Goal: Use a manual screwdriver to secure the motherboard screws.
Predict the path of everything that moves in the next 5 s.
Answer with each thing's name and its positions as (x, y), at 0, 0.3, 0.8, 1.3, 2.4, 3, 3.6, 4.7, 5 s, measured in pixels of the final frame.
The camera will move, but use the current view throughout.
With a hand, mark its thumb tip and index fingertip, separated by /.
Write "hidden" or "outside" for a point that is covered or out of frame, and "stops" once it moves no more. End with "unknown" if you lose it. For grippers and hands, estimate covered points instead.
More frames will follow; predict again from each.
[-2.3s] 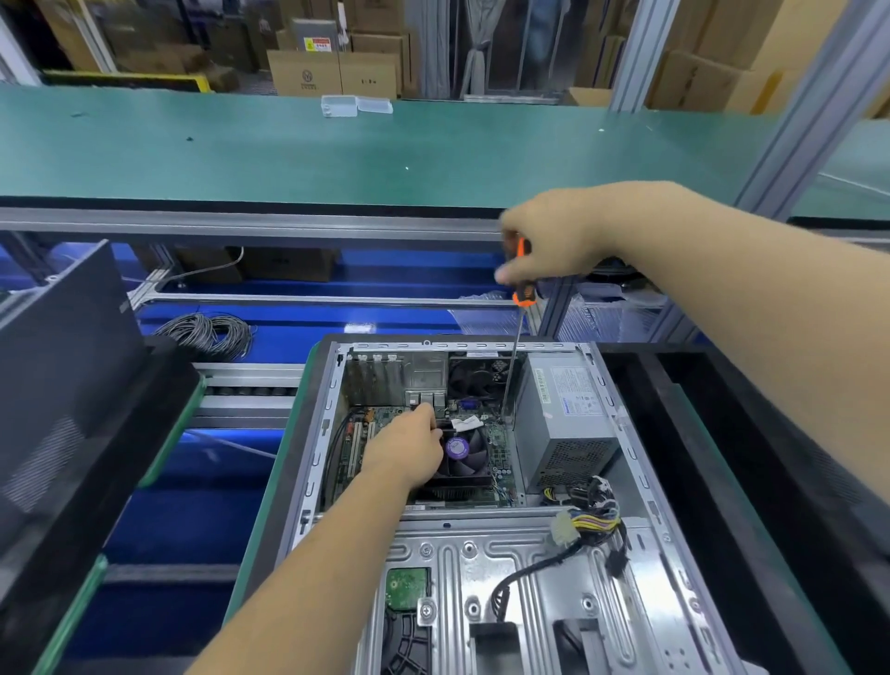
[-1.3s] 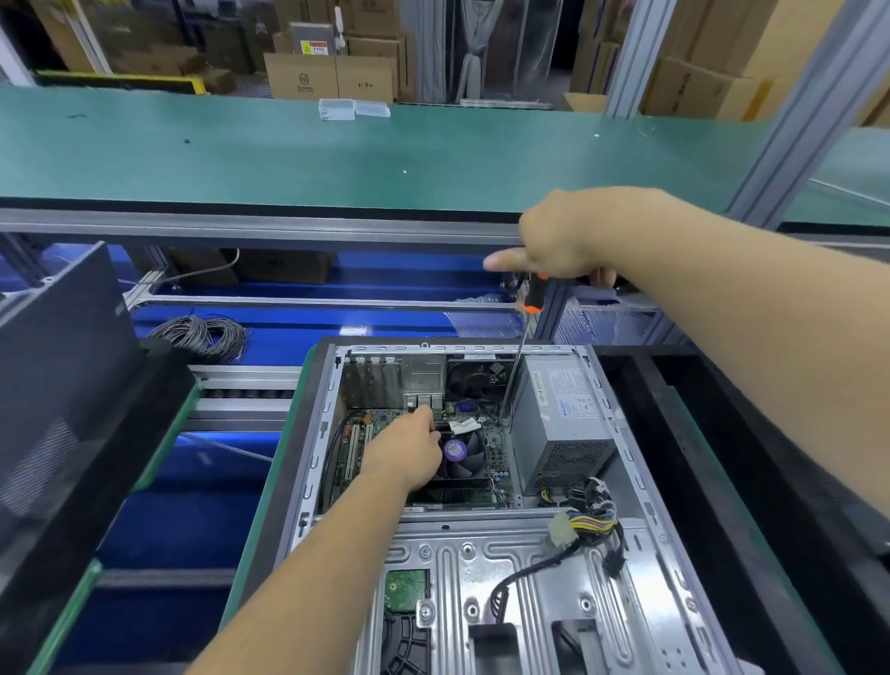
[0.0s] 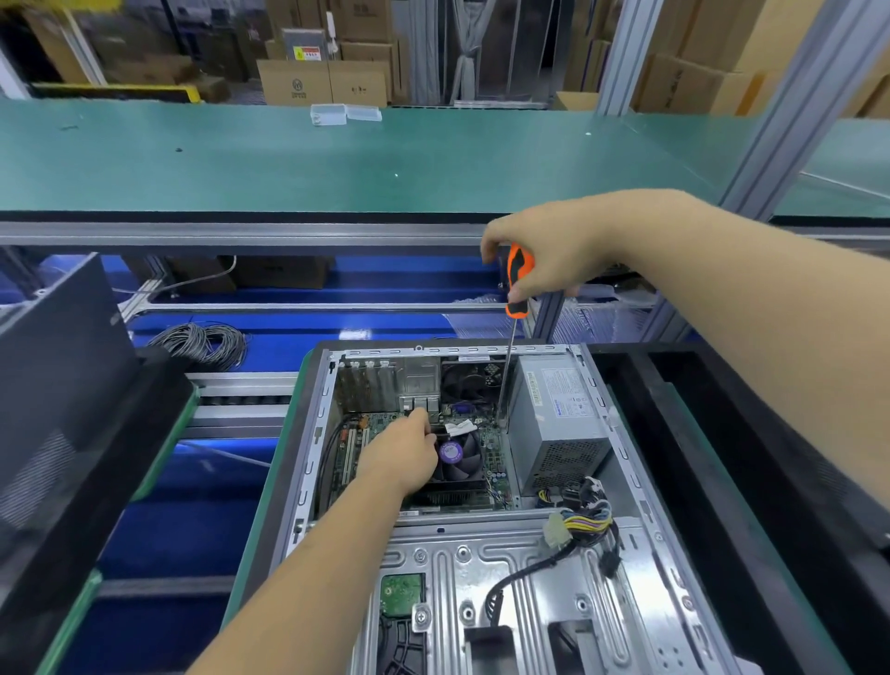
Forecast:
long orange and black screwdriver: (516, 313) (517, 311) (549, 270) (617, 250) (474, 282) (467, 286) (414, 305) (407, 299) (401, 296)
left hand: (429, 429)/(424, 436) (430, 431)/(425, 436) (470, 424)/(461, 394) (484, 419)/(474, 400) (447, 437)/(434, 407) (466, 462)/(476, 461) (414, 451)/(415, 454) stops
right hand: (501, 290)/(508, 272) (510, 283)/(511, 276) (543, 221)/(550, 209) (635, 188)/(644, 185) (467, 232)/(477, 225) (458, 245)/(463, 237) (407, 272)/(411, 263) (402, 263)/(402, 253) (394, 259)/(395, 250)

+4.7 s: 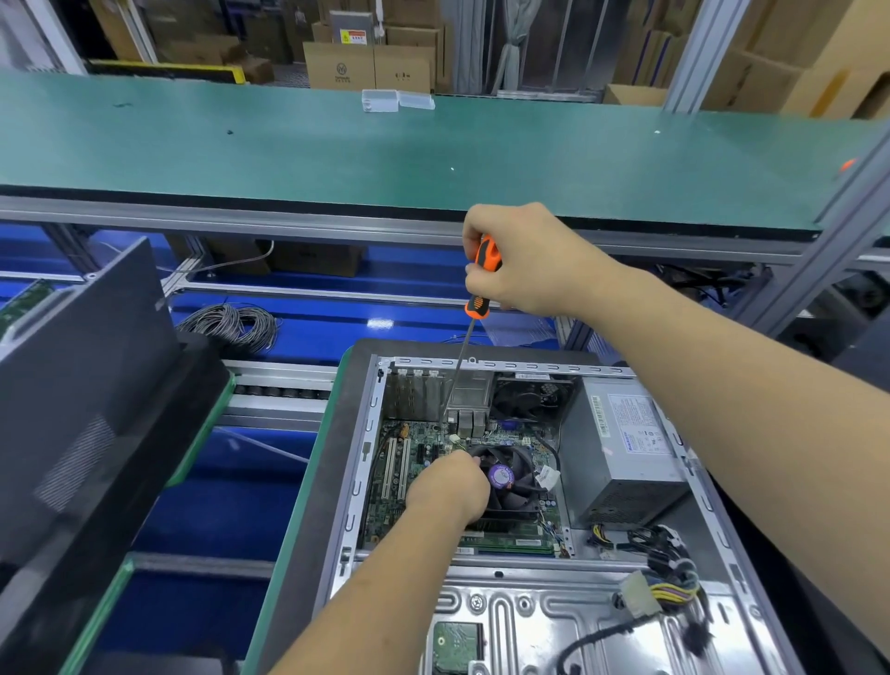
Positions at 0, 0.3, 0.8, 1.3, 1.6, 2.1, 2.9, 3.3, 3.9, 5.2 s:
long orange and black screwdriver: (476, 312) (470, 309) (470, 310) (485, 310) (439, 317) (438, 313) (436, 307) (457, 310) (443, 321) (463, 310)
right hand: (473, 271)/(474, 260) (465, 267)/(468, 257) (467, 270)/(467, 260) (484, 282)/(492, 268) (423, 285)/(421, 273) (420, 275)/(438, 272) (420, 277)/(428, 261) (422, 256)/(446, 254) (421, 275)/(446, 276) (429, 267)/(469, 253)

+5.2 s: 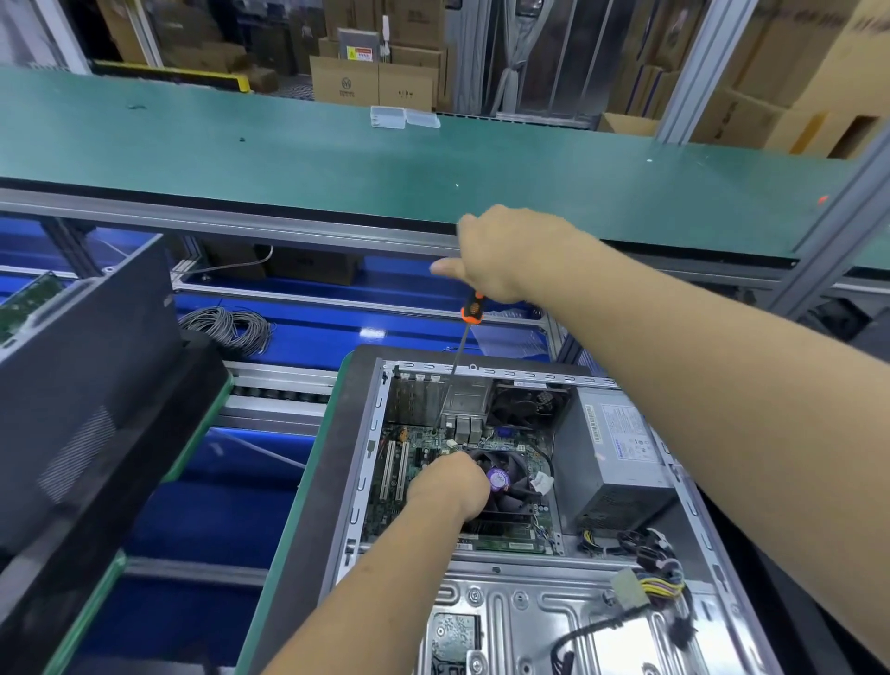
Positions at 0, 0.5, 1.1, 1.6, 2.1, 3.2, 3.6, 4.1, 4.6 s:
long orange and black screwdriver: (470, 317) (454, 321) (448, 319) (468, 310) (470, 320) (461, 318) (459, 318) (455, 327) (463, 324)
left hand: (458, 472)/(459, 482) (452, 474)/(457, 485) (457, 473)/(459, 485) (401, 455)/(422, 458) (419, 471)/(441, 460) (420, 469)/(441, 460) stops
right hand: (440, 275)/(477, 264) (447, 301)/(442, 273) (436, 290)/(440, 268) (451, 262)/(462, 256) (453, 279)/(465, 270) (443, 272)/(456, 266) (443, 272)/(456, 265) (437, 289)/(446, 283) (429, 268)/(472, 277)

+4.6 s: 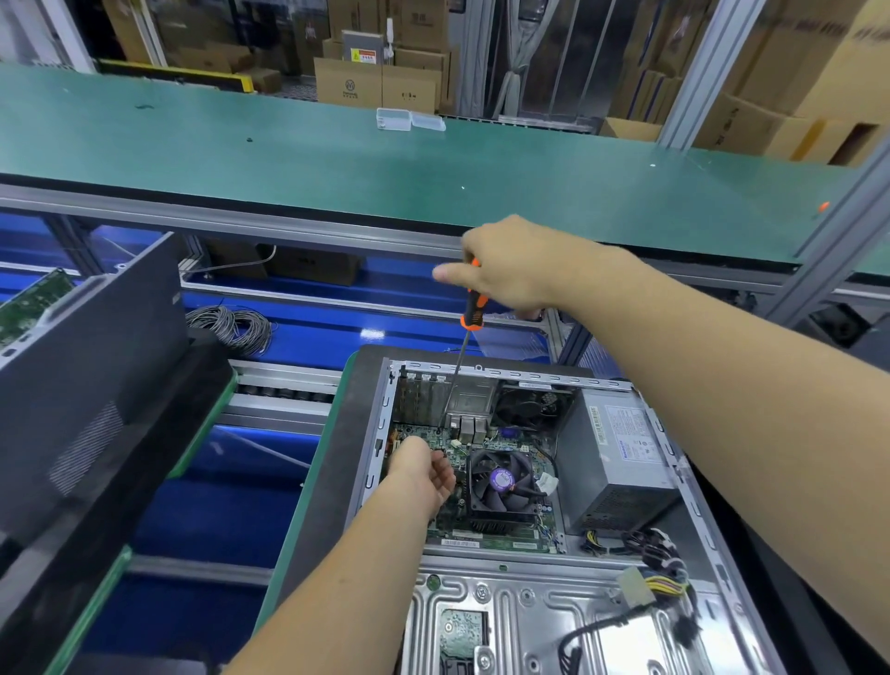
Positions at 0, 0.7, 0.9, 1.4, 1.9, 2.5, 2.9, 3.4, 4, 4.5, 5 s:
long orange and black screwdriver: (471, 324) (481, 323) (477, 319) (477, 319) (477, 319) (484, 322) (465, 324) (468, 324) (481, 315) (505, 303) (491, 311)
left hand: (427, 462)/(446, 458) (451, 401)/(443, 394) (444, 390)/(439, 398) (445, 391)/(443, 396) (448, 390)/(444, 389) (432, 395)/(439, 388) (460, 457)/(466, 456) (425, 465)/(434, 457) (418, 464)/(443, 461) (416, 460)/(443, 460) (432, 473)/(450, 458)
right hand: (439, 269)/(481, 279) (464, 287)/(479, 277) (460, 280)/(475, 270) (460, 278)/(476, 268) (462, 277)/(477, 267) (462, 268)/(498, 272) (470, 296)/(465, 280) (458, 300)/(469, 278) (471, 274)/(482, 271) (502, 242)/(515, 245) (486, 263)/(502, 261)

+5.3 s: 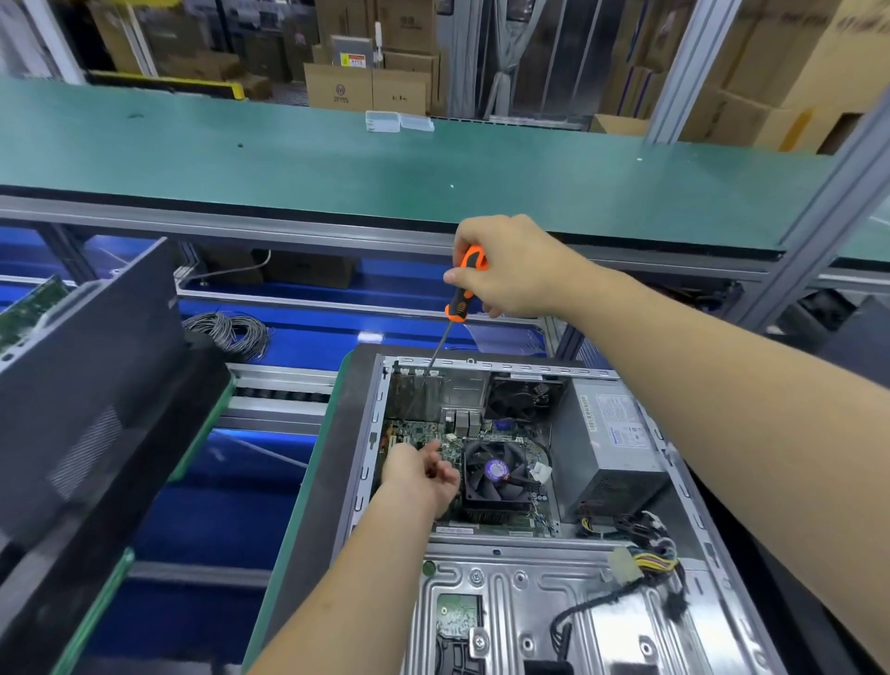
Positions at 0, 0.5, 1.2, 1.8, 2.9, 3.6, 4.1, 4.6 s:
long orange and black screwdriver: (456, 315) (450, 316) (449, 315) (432, 314) (405, 311) (397, 307) (398, 313) (398, 316)
right hand: (443, 270)/(459, 268) (437, 273)/(453, 271) (436, 272)/(452, 269) (411, 259)/(451, 271) (389, 267)/(421, 263) (372, 271)/(399, 266) (389, 282)/(394, 277) (392, 284)/(390, 277)

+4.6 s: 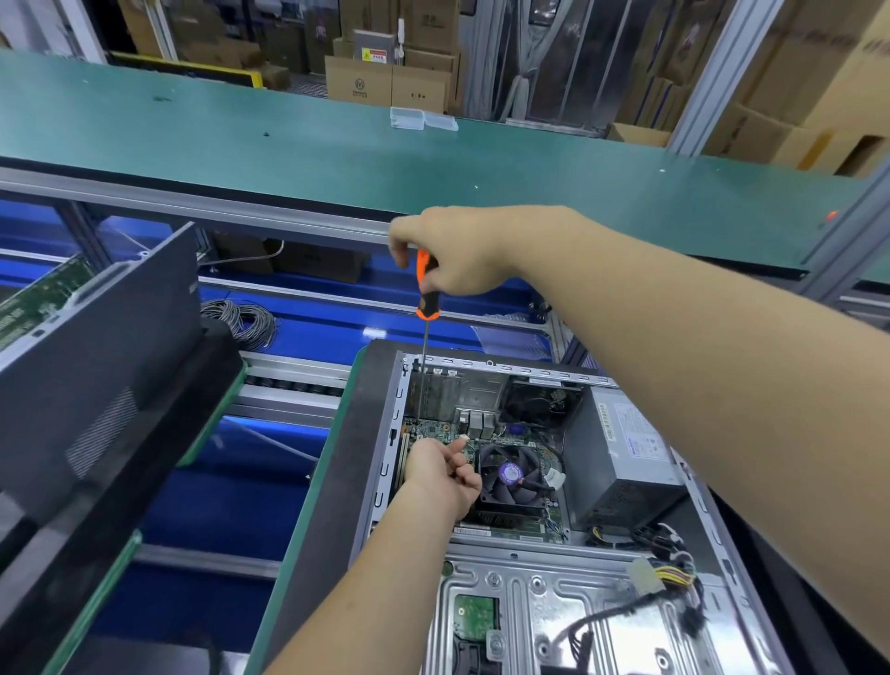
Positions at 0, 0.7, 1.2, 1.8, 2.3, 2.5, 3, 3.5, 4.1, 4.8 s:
long orange and black screwdriver: (428, 315) (437, 312) (435, 310) (442, 303) (488, 290) (523, 291) (712, 257) outside (758, 490) (708, 544)
left hand: (454, 467)/(470, 450) (453, 467)/(470, 448) (452, 464)/(467, 446) (432, 457)/(456, 451) (428, 449)/(449, 452) (439, 446)/(457, 448) (505, 449)/(507, 446) (749, 440)/(745, 451) (604, 422)/(600, 437) (526, 460)/(524, 476)
right hand: (425, 282)/(422, 275) (415, 255)/(452, 266) (408, 279)/(445, 271) (428, 269)/(437, 262) (483, 245)/(490, 240) (520, 240)/(529, 236) (749, 185)/(789, 168) outside (751, 487)/(751, 457) (703, 534)/(691, 520)

